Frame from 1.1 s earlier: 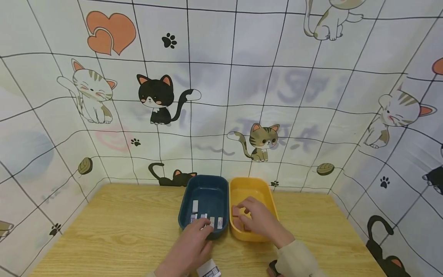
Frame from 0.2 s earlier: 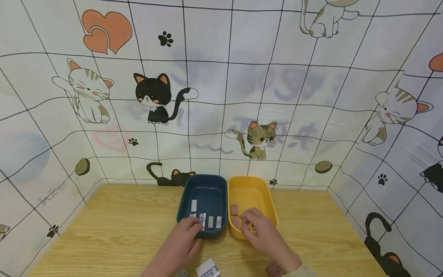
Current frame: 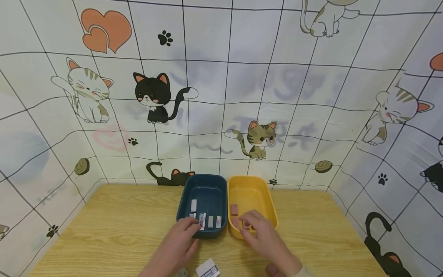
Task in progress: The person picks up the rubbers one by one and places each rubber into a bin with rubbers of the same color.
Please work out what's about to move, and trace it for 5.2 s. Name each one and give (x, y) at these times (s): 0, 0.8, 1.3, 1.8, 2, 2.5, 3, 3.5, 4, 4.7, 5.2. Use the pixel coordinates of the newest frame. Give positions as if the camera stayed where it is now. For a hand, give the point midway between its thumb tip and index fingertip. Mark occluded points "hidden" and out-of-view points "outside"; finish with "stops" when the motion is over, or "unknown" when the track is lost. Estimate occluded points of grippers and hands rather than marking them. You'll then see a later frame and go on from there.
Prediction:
small off-white rubber: (182, 273) (182, 273) (182, 273) (182, 273) (182, 273) (182, 273) hidden hidden hidden (187, 266) (189, 258)
left hand: (203, 234) (194, 237) (187, 244) (189, 255) (189, 261) outside outside outside unknown
right hand: (242, 226) (235, 238) (231, 244) (227, 251) (225, 253) (223, 259) (220, 263) (217, 270) (216, 271) (218, 267) (222, 258)

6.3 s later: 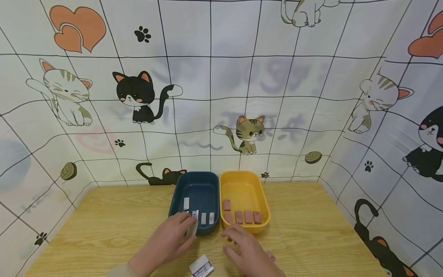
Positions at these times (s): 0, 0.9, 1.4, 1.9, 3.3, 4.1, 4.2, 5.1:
small off-white rubber: (192, 229) (194, 209) (197, 199) (198, 196) hidden hidden hidden (193, 203)
left hand: (199, 231) (201, 209) (202, 200) (201, 199) (200, 202) (200, 200) (200, 198) (204, 204)
right hand: (223, 242) (223, 238) (224, 234) (224, 228) (222, 228) (224, 231) (225, 231) (235, 230)

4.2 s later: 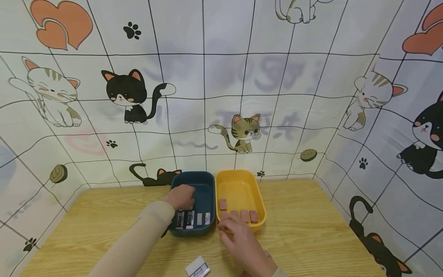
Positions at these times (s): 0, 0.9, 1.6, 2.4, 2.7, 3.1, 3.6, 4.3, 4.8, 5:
left hand: (195, 199) (200, 204) (203, 221) (213, 234) (216, 237) (221, 245) (227, 251) (231, 257) stops
right hand: (221, 232) (231, 231) (238, 230) (248, 230) (252, 233) (258, 240) (262, 247) (260, 255) stops

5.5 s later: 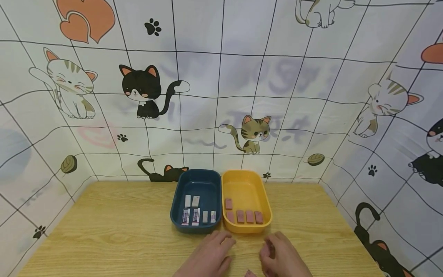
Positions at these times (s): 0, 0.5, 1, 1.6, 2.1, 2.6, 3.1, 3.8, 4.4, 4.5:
pink rubber: (266, 250) (265, 239) (262, 226) (253, 210) (248, 200) (243, 195) (239, 194) (237, 199) stops
left hand: (237, 253) (236, 246) (232, 242) (228, 233) (225, 228) (221, 224) stops
right hand: (264, 249) (265, 241) (263, 229) (256, 213) (250, 205) (246, 200) (241, 200) (238, 202) stops

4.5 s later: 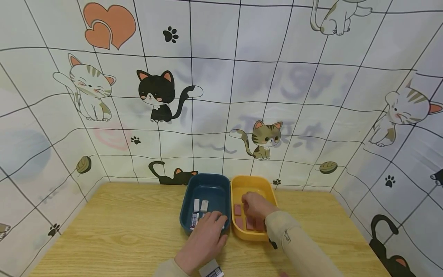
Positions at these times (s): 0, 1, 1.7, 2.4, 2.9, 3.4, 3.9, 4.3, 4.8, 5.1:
left hand: (230, 228) (225, 228) (225, 234) (222, 245) (220, 251) (216, 260) (216, 269) (220, 276) outside outside
right hand: (247, 210) (252, 204) (257, 213) (257, 226) (253, 230) (249, 238) (242, 246) (239, 251) (237, 254) (235, 259)

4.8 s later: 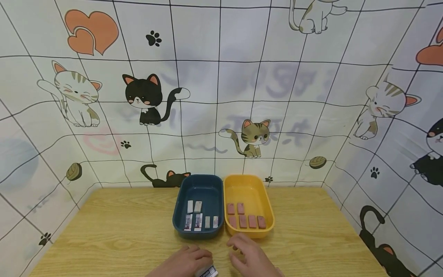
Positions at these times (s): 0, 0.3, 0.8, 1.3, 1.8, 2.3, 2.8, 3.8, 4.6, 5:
large white rubber: (203, 269) (203, 269) (203, 269) (202, 266) (202, 260) (203, 250) (202, 240) (204, 222) (206, 211) (208, 208)
left hand: outside outside outside (209, 269) (209, 261) (210, 252) (208, 242) (210, 223) (211, 212) (213, 211)
right hand: (229, 252) (227, 257) (226, 259) (226, 259) (226, 258) (226, 256) (227, 253) (229, 248) (229, 242) (229, 240)

